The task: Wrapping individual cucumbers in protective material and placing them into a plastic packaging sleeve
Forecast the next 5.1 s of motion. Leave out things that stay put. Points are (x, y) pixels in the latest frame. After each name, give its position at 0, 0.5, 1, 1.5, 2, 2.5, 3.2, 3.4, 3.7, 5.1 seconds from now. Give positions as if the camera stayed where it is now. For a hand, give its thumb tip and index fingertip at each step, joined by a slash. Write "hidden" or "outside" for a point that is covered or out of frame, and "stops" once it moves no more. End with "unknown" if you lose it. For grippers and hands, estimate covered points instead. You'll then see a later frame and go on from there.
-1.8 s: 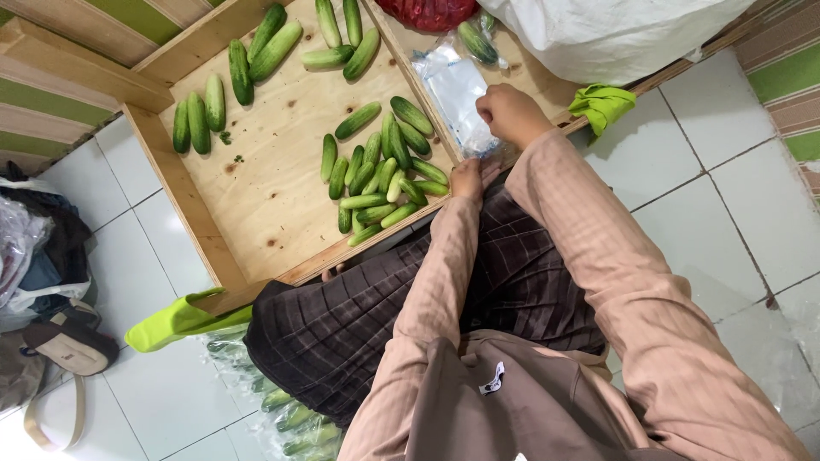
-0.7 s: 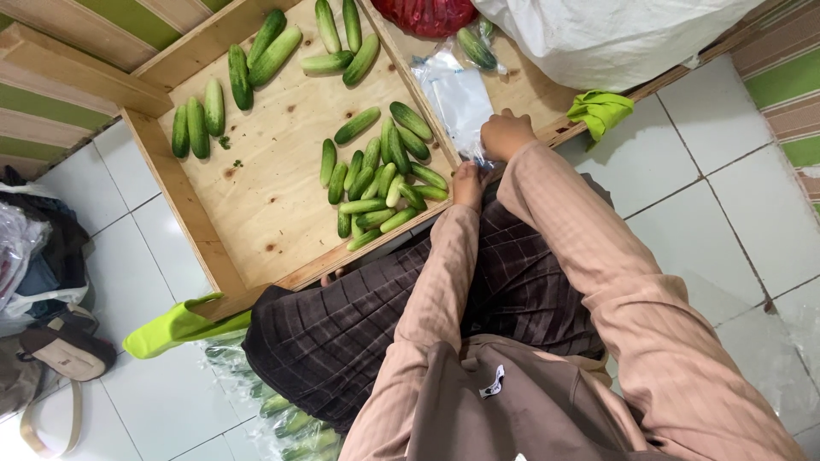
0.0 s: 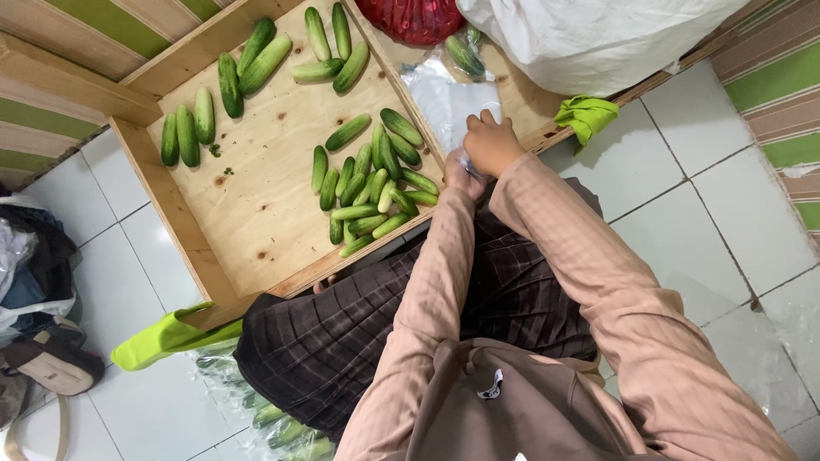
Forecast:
lime green cloth: (167, 337) (167, 337) (167, 337) (167, 337) (167, 337) (167, 337) (167, 337) (167, 337) (168, 331) (401, 278)
stack of clear plastic sleeves: (459, 115) (455, 124) (484, 123) (510, 31) (454, 93) (458, 106) (448, 126) stops
clear plastic wrapper with blue print: (433, 90) (439, 92) (441, 91) (459, 99) (412, 69) stops
left hand: (451, 141)/(480, 139) (448, 137)/(470, 134) (445, 120)/(463, 122) (459, 103)/(449, 80) (477, 143)/(482, 141) (466, 162)/(470, 159) (345, 242)/(337, 230) (264, 300)/(249, 294) (190, 363)/(170, 366) (389, 282)/(388, 282)
right hand: (476, 145)/(476, 150) (476, 154)/(471, 155) (539, 148)/(529, 142) (588, 51)/(566, 40) (481, 105)/(466, 86) (477, 155)/(471, 144) (314, 245)/(304, 232) (232, 311)/(228, 304) (155, 361)/(170, 334) (401, 265)/(405, 275)

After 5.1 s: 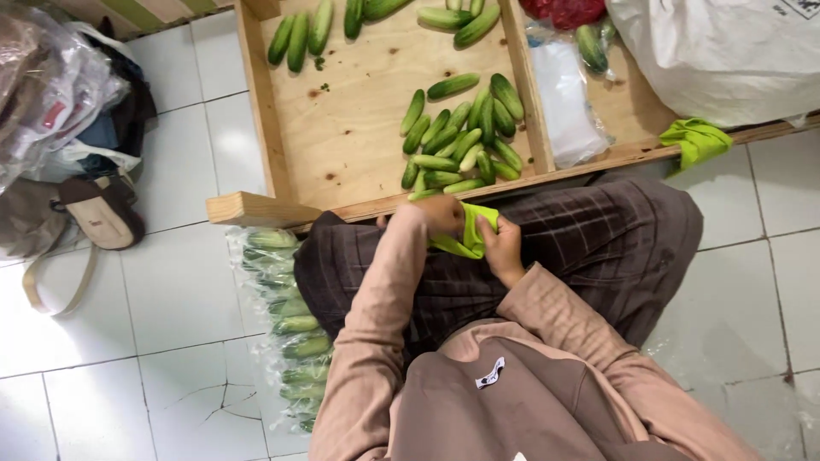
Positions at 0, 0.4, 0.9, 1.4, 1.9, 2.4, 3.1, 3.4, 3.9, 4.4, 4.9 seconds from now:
lime green cloth: (469, 230) (475, 228) (484, 221) (485, 209) (462, 194) (453, 185) (464, 188) (444, 201) (441, 199) (437, 205) (434, 204)
green cucumber: (487, 119) (487, 119) (486, 118) (464, 139) (442, 181) (446, 196) (441, 198) (445, 189) (437, 185) (428, 180) (441, 174)
left hand: (465, 226)/(459, 228) (497, 136)/(483, 116) (493, 137)/(474, 131) (455, 156)/(470, 136) (448, 206)/(434, 180) (460, 221)/(444, 195) (434, 210)/(439, 187) (420, 200)/(436, 188) (423, 188)/(442, 188) (421, 185)/(437, 185) (410, 177)/(425, 178)
right hand: (480, 215)/(478, 227) (476, 213)/(476, 228) (482, 211)/(483, 228) (496, 191)/(492, 205) (457, 195)/(466, 174) (446, 180)/(455, 163) (481, 171)/(473, 175) (434, 201)/(442, 169) (452, 178)/(441, 180) (449, 181)/(443, 163) (439, 193)/(433, 172)

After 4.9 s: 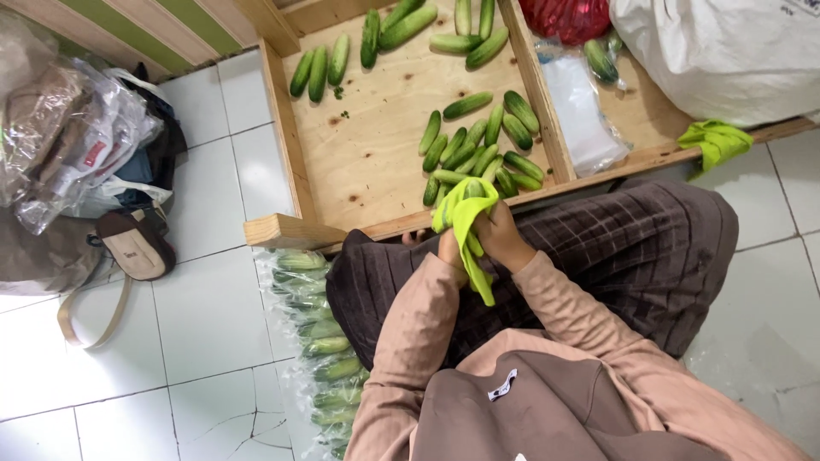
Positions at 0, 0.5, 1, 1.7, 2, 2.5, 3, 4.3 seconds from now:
lime green cloth: (466, 224) (459, 237) (481, 238) (474, 245) (474, 231) (479, 233) (478, 210) (461, 219)
green cucumber: (473, 195) (470, 211) (464, 226) (461, 214) (453, 214) (452, 208) (431, 205) (449, 219)
left hand: (442, 199)/(457, 199) (445, 204)/(458, 204) (473, 220)/(476, 197) (458, 212)/(457, 200) (448, 213)/(440, 200) (455, 213)/(445, 190) (411, 205)/(412, 198) (444, 221)/(455, 223)
right hand: (474, 213)/(465, 193) (466, 228)/(458, 206) (494, 206)/(480, 225) (469, 209)/(463, 220) (473, 204)/(469, 211) (500, 198)/(478, 214) (465, 225)/(475, 201) (453, 246)/(454, 214)

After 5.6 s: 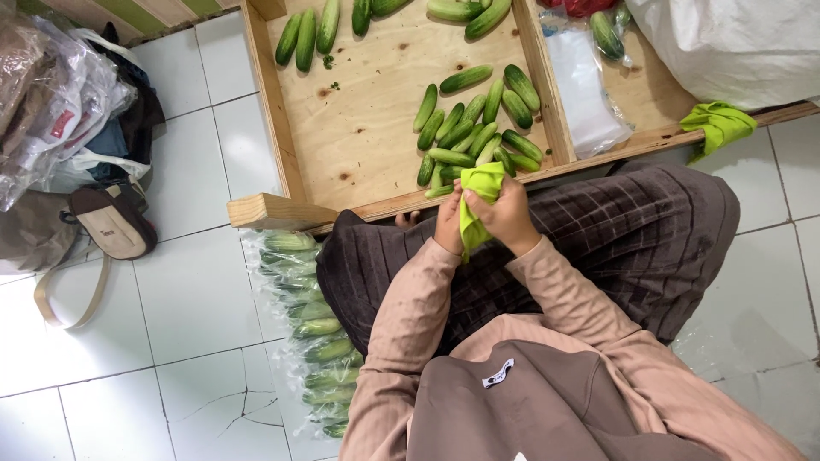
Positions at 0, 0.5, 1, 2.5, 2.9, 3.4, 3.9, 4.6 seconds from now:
lime green cloth: (478, 199) (492, 182) (484, 182) (486, 197) (483, 218) (475, 217) (462, 215) (483, 208)
green cucumber: hidden (473, 198) (468, 177) (482, 172) (466, 188) (442, 195) (433, 198) (424, 200)
left hand: (463, 194)/(476, 185) (477, 201)/(474, 197) (472, 207)/(455, 189) (463, 189)/(450, 202) (458, 192)/(469, 173) (449, 185)/(434, 186) (433, 178)/(425, 177) (391, 180)/(400, 180)
right hand: (456, 190)/(468, 182) (511, 154)/(470, 168) (449, 184)/(451, 182) (490, 173)/(483, 192) (461, 205)/(458, 204) (463, 194)/(460, 210) (446, 221)/(445, 185) (473, 184)/(461, 182)

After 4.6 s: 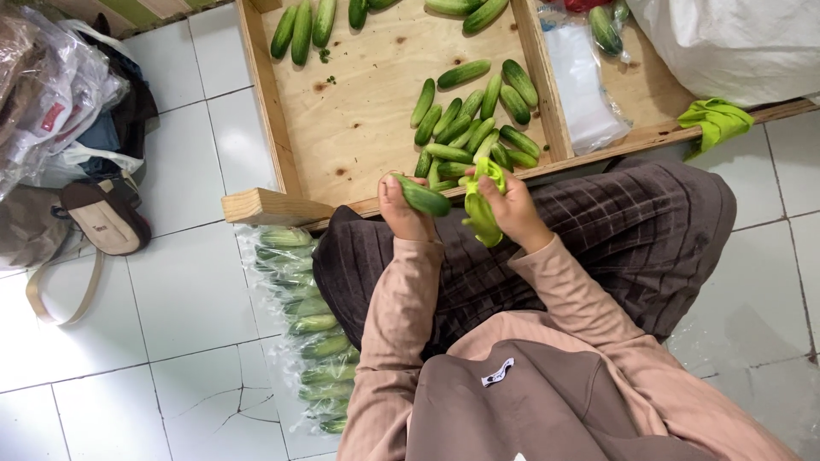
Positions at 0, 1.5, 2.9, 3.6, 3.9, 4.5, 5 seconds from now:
lime green cloth: (482, 205) (461, 192) (470, 194) (477, 199) (475, 204) (478, 225) (478, 198)
green cucumber: (422, 196) hidden (455, 195) (471, 193) (459, 189) (461, 191) (445, 208)
left hand: (388, 176)/(398, 176) (444, 195)/(439, 165) (431, 184)/(431, 177) (451, 196)/(453, 177) (447, 206)/(455, 176) (471, 206)/(457, 174) (465, 206)/(440, 197)
right hand: (472, 180)/(460, 178) (464, 190)/(480, 169) (482, 185)/(471, 181) (491, 185)/(471, 190) (475, 184)/(467, 208) (472, 181)/(455, 191) (480, 174)/(465, 196)

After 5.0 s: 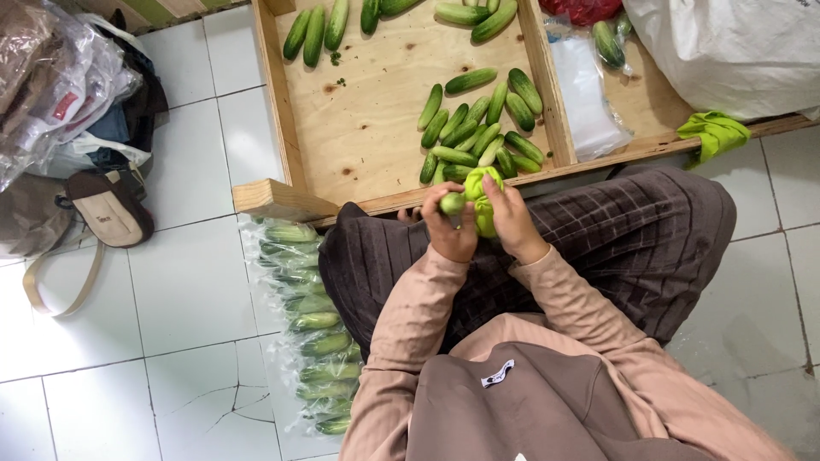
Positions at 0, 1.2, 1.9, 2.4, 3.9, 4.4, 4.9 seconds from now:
lime green cloth: (483, 199) (281, 218) (292, 217) stops
green cucumber: (452, 204) (230, 231) (274, 235) (482, 181) (603, 176) (625, 178) (615, 184)
single clear plastic sleeve: hidden hidden hidden hidden (610, 132) (586, 131) (564, 169)
left hand: (472, 202)/(449, 192) (250, 221)/(244, 229) (288, 215)/(285, 222) (495, 171)/(493, 166) (612, 138)/(606, 127) (578, 122)/(574, 123) (540, 97)/(557, 101)
right hand: (487, 173)/(472, 195) (234, 143)/(207, 124) (302, 222)/(289, 213) (476, 208)/(475, 181) (585, 190)/(597, 174) (597, 176)/(605, 179) (571, 205)/(586, 194)

